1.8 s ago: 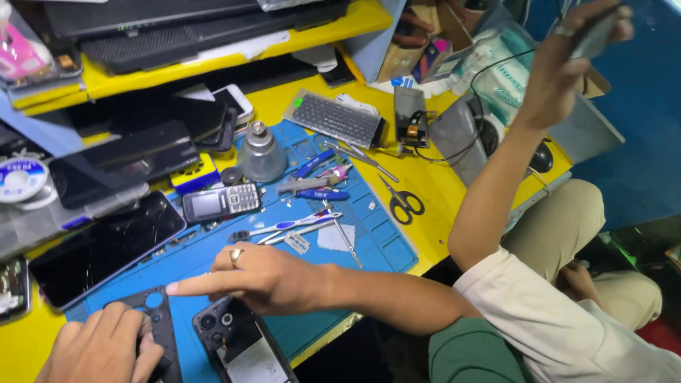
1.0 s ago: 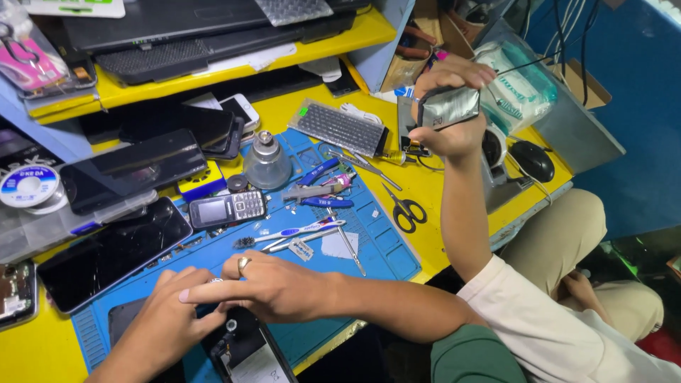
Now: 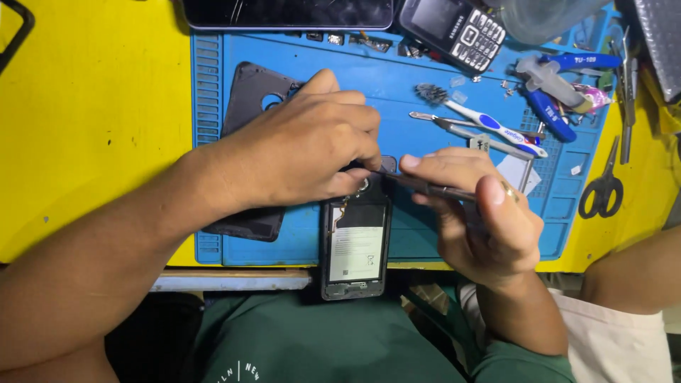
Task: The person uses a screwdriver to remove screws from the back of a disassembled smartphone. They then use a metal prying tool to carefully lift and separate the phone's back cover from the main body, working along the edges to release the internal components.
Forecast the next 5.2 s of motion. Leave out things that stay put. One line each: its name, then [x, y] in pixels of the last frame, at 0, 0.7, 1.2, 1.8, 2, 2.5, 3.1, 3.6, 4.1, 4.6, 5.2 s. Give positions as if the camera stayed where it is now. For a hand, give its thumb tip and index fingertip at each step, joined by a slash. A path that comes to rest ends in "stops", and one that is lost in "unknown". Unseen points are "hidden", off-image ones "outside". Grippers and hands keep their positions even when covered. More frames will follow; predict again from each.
precision screwdriver: [438, 189] [415, 183] [415, 184] hidden hidden hidden hidden [459, 185] [446, 177] [397, 173] [383, 164]
opened smartphone with exposed battery: [358, 232] [356, 235] [356, 235] [356, 235] [356, 235] [366, 225] [368, 209] [370, 220] [372, 237] [349, 221] [344, 219]
left hand: [365, 179]/[366, 173] [345, 136]/[347, 129] [222, 148]/[234, 174] [259, 175]/[244, 171] [295, 157]/[272, 146] [349, 166]/[352, 152] [352, 156]/[355, 152] [348, 157]/[352, 157] [352, 168]/[353, 164] [332, 158]/[353, 163] [318, 130]/[332, 124]
right hand: [431, 189]/[490, 185] [426, 196]/[442, 174] [431, 178]/[437, 169] [433, 195]/[394, 175] [388, 184]/[375, 173] [422, 212]/[391, 175] [484, 196]/[513, 163] [454, 179]/[498, 146] [425, 176]/[502, 165] [407, 174]/[421, 164] [399, 182]/[406, 151]

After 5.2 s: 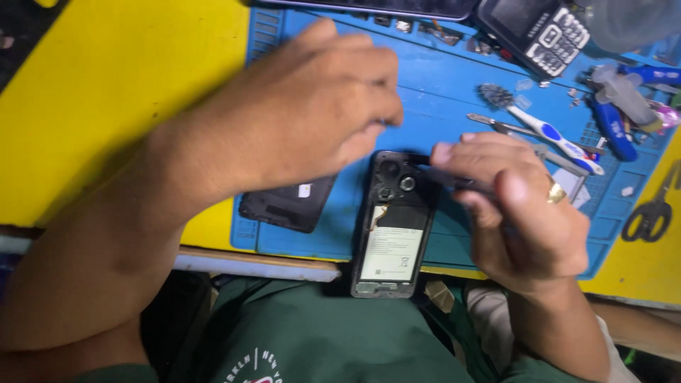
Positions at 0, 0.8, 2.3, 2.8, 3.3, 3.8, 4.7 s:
precision screwdriver: [466, 183] [462, 192] [440, 309] [527, 185] [484, 192] [440, 183] [451, 177]
left hand: [376, 131]/[392, 125] [305, 143]/[309, 169] [302, 125]/[299, 109] [386, 178]/[374, 163] [386, 159]/[380, 159] [370, 159]/[379, 171] [286, 155]/[280, 168]
right hand: [474, 202]/[512, 179] [475, 206]/[494, 185] [442, 355]/[450, 329] [509, 179]/[592, 173] [470, 195]/[588, 192] [440, 194]/[467, 177] [441, 183]/[478, 162]

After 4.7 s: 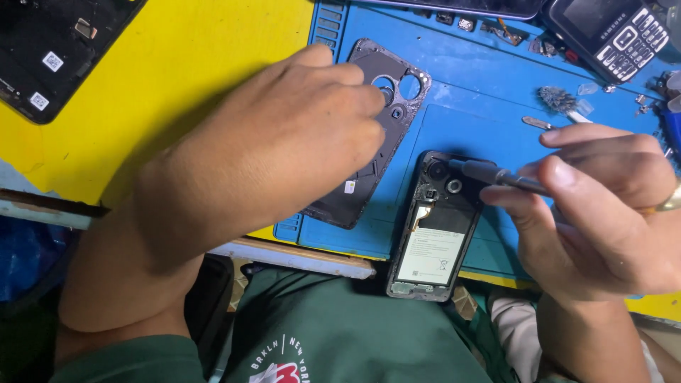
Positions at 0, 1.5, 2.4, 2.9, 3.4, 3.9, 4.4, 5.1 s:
precision screwdriver: [513, 180] [485, 178] [489, 209] [489, 199] [492, 196] [480, 195] [515, 204] [531, 237]
opened smartphone with exposed battery: [437, 227] [437, 227] [439, 227] [442, 227] [447, 223] [442, 224] [451, 233] [455, 243]
left hand: [335, 148]/[328, 161] [408, 161]/[381, 158] [417, 180]/[424, 175] [421, 164]/[426, 162] [430, 155]/[428, 157] [425, 160]/[423, 158] [427, 172]/[412, 175] [415, 299]/[399, 304]
right hand: [499, 186]/[548, 166] [487, 189]/[509, 162] [490, 215]/[514, 209] [456, 224]/[513, 208] [461, 207]/[518, 185] [467, 204]/[509, 189] [460, 194]/[561, 194] [513, 240]/[605, 188]

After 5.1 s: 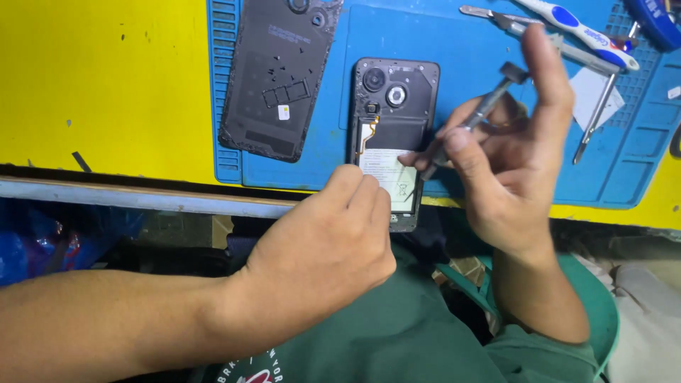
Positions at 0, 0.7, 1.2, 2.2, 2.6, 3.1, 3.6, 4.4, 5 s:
precision screwdriver: [470, 121] [467, 118] [474, 121] [409, 243] [512, 252] [551, 181] [508, 229] [516, 243] [493, 241]
opened smartphone with exposed battery: [392, 145] [393, 141] [393, 141] [399, 112] [399, 112] [399, 112] [406, 96] stops
left hand: [362, 218]/[351, 229] [332, 183]/[332, 189] [206, 275]/[237, 280] [352, 219]/[359, 209] [303, 133]/[294, 141] [248, 54]/[247, 80] [415, 187]/[403, 182] [423, 184]/[418, 186] [413, 190]/[413, 190]
right hand: [452, 129]/[537, 39] [451, 123]/[522, 39] [457, 125]/[549, 37] [432, 212]/[403, 199] [507, 253]/[464, 208] [509, 165]/[592, 131] [481, 238]/[597, 250] [528, 252]/[484, 209] [504, 250]/[455, 204]

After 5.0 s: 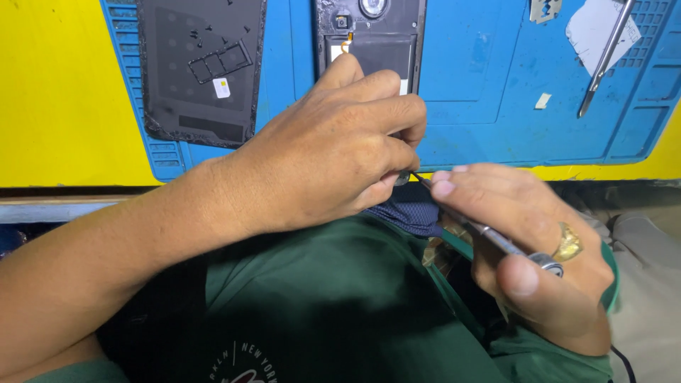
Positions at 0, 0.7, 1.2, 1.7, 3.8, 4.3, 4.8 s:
precision screwdriver: [492, 235] [479, 216] [475, 213] [489, 214] [443, 209] [461, 221] [462, 219]
opened smartphone with exposed battery: [375, 60] [370, 81] stops
right hand: [507, 251]/[445, 189] [477, 233]/[503, 235] [446, 219]/[493, 230] [451, 209]/[494, 222] [464, 240]/[479, 232] [428, 220]/[446, 236] [432, 237]/[420, 194]

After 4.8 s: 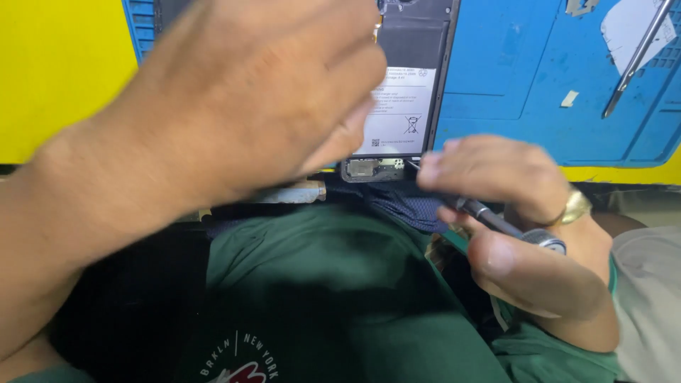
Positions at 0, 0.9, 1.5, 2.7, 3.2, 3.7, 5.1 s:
precision screwdriver: [486, 216] [499, 231] [449, 224] [454, 212] [445, 217] [517, 258] [499, 228]
opened smartphone with exposed battery: [408, 72] [398, 63] [392, 65] [392, 66] [392, 66] [389, 57] [394, 59]
left hand: [374, 103]/[340, 98] [380, 156]/[371, 160] [362, 158]/[355, 158] unknown
right hand: [453, 233]/[443, 188] [448, 213]/[481, 205] [408, 241]/[414, 210] [433, 237]/[405, 183] [431, 236]/[407, 183] [466, 228]/[459, 198] [441, 237]/[490, 202]

